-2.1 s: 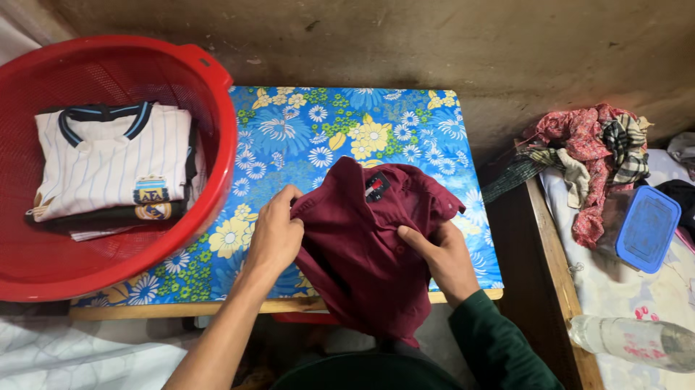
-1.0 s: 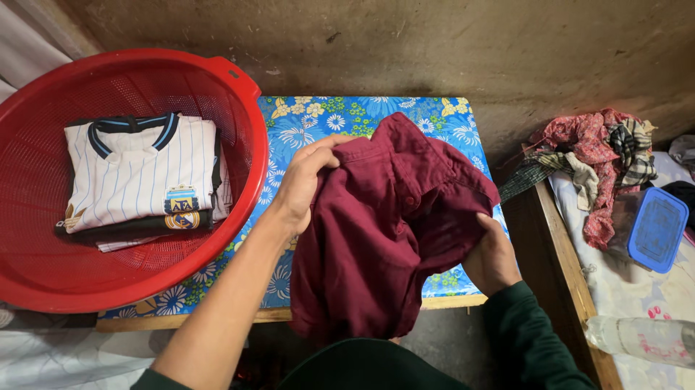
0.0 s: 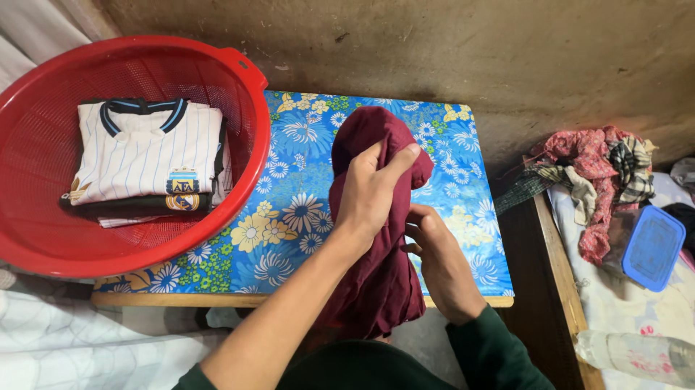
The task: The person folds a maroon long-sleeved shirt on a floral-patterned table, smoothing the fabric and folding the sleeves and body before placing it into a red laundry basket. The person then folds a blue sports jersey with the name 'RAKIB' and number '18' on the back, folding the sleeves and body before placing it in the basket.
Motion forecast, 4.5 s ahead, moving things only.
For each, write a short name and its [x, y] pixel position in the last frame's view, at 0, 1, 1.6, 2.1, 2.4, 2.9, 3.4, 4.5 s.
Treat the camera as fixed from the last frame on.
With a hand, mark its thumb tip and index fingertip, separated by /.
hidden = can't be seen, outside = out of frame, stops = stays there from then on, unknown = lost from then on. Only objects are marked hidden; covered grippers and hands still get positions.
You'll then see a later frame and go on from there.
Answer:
maroon long-sleeved shirt: [386, 233] [439, 275] [422, 226] [386, 269] [386, 276] [385, 221] [371, 220] [373, 220]
left hand: [416, 145]/[405, 170] [396, 265]/[394, 192] [323, 220]/[339, 216] [284, 302]/[325, 257] [273, 251]/[296, 210] [349, 158]/[357, 146] [309, 247]/[287, 223] [296, 220]/[274, 215]
right hand: [431, 223]/[399, 209] [531, 247]/[521, 253] [536, 216]/[536, 187] [534, 274]/[502, 240] [564, 251]/[541, 226] [490, 164]/[485, 152] [472, 266]/[486, 254] [473, 246]/[488, 228]

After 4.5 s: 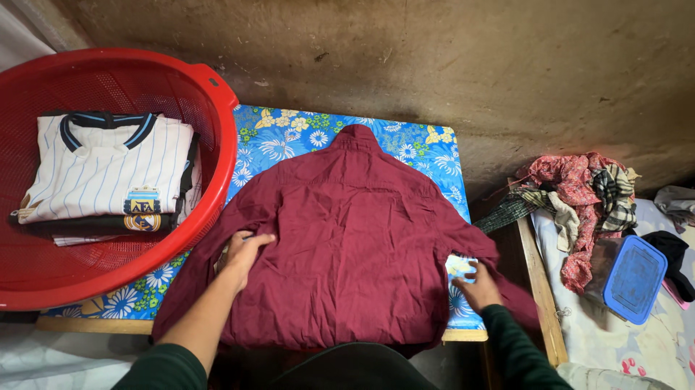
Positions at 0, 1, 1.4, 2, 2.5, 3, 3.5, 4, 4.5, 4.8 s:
maroon long-sleeved shirt: [353, 244] [357, 241] [365, 247] [368, 252] [354, 245] [344, 230] [341, 232] [346, 237] [354, 245] [363, 249]
left hand: [272, 241]/[251, 233] [244, 240]/[230, 231] [333, 293]/[324, 255] [310, 263]/[298, 242] [302, 223]/[299, 195] [284, 195]/[278, 171] [335, 270]/[338, 234] [341, 299]/[354, 272] [435, 348]/[452, 316] [448, 366]/[451, 311]
right hand: [454, 276]/[471, 258] [470, 261]/[483, 247] [468, 247]/[482, 231] [484, 241]/[493, 235] [515, 221]/[514, 210] [511, 192]/[518, 189] [441, 263]/[458, 259] [437, 301]/[456, 297] [476, 230]/[473, 237] [503, 227]/[493, 220]

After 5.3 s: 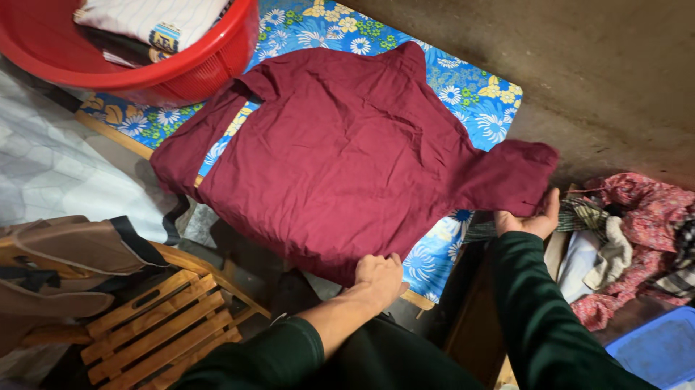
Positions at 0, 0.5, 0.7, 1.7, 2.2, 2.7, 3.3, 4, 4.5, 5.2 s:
maroon long-sleeved shirt: [337, 163] [335, 159] [331, 160] [304, 147] [308, 149] [316, 145] [310, 145] [323, 157] [325, 159] [312, 148]
left hand: [403, 286]/[389, 265] [389, 276]/[388, 261] [383, 274]/[382, 251] [329, 224]/[328, 225] [316, 217]/[332, 213] [329, 214]/[330, 224] [307, 226]/[302, 234] [334, 110]/[330, 115] [304, 120]/[305, 126] [301, 105]/[296, 101]
right hand: [561, 190]/[543, 170] [554, 168]/[539, 152] [554, 164]/[549, 163] [344, 218]/[350, 210] [306, 279]/[325, 284] [294, 254]/[298, 265] [370, 257]/[363, 261] [399, 149]/[404, 134] [396, 146]/[410, 124] [411, 76]/[416, 74]

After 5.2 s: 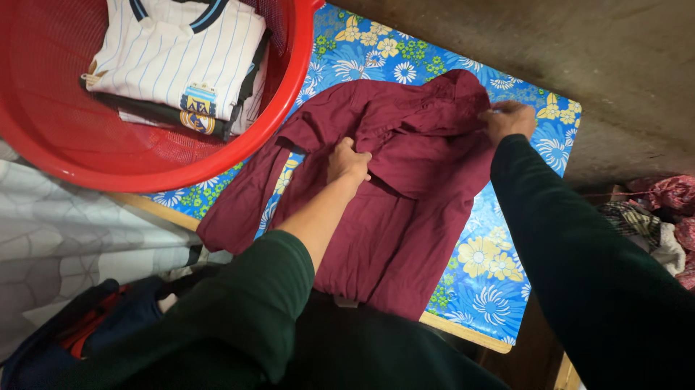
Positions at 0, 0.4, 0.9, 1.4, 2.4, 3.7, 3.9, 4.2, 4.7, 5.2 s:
left hand: [367, 155]/[356, 146] [366, 138]/[356, 133] [344, 142]/[358, 110] [357, 130]/[369, 126] [367, 153]/[366, 128] [402, 212]/[418, 167] [382, 230]/[396, 184] [359, 226]/[382, 198] [355, 244]/[384, 232] [370, 324]/[399, 317]
right hand: [483, 113]/[489, 110] [561, 113]/[544, 92] [413, 210]/[407, 199] [406, 218]/[407, 205] [424, 250]/[436, 248] [392, 312]/[412, 281] [374, 311]/[397, 261] [413, 219]/[417, 197] [440, 135]/[438, 109] [391, 175]/[392, 144]

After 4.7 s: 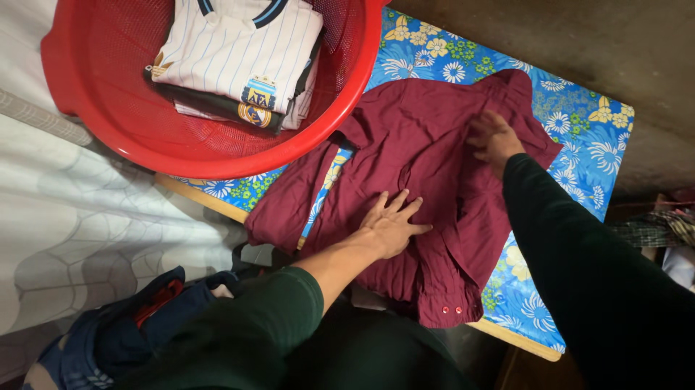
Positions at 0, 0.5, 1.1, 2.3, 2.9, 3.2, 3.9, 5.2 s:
maroon long-sleeved shirt: [418, 190] [416, 195] [413, 196] [386, 206] [389, 206] [376, 204] [388, 202] [411, 216]
left hand: [403, 239]/[431, 228] [414, 320]/[443, 314] [321, 239]/[316, 216] [316, 181]/[303, 166] [327, 209]/[321, 185] [326, 188]/[319, 183] [335, 133]/[346, 134] [318, 251]/[299, 240]
right hand: [484, 135]/[482, 110] [437, 173]/[438, 143] [362, 186]/[351, 170] [348, 207]/[340, 188] [329, 217]/[368, 186] [308, 234]/[328, 184] [321, 222]/[333, 184] [532, 29]/[508, 33]

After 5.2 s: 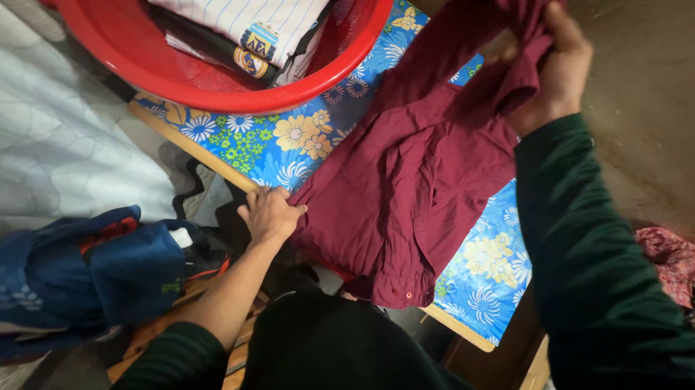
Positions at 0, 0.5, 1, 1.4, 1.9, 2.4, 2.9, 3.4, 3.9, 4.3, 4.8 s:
maroon long-sleeved shirt: [407, 179] [430, 192] [443, 201] [444, 200] [447, 197] [434, 187] [438, 190] [428, 195] [427, 186] [431, 179] [440, 172]
left hand: [305, 209]/[286, 196] [330, 227]/[321, 212] [339, 241]/[335, 223] [383, 283]/[384, 246] [359, 277]/[363, 265] [367, 297]/[358, 269] [351, 247]/[323, 230] [328, 260]/[317, 253] [321, 256]/[312, 254] [322, 245]/[321, 245] [359, 247]/[370, 203]
right hand: [554, 7]/[532, 9] [670, 74]/[639, 61] [678, 131]/[661, 116] [676, 150]/[660, 133] [656, 166]/[635, 149] [651, 168]/[631, 152] [625, 190]/[602, 173] [493, 152]/[496, 131] [458, 110]/[456, 91] [455, 111]/[453, 81] [389, 134]/[412, 101]

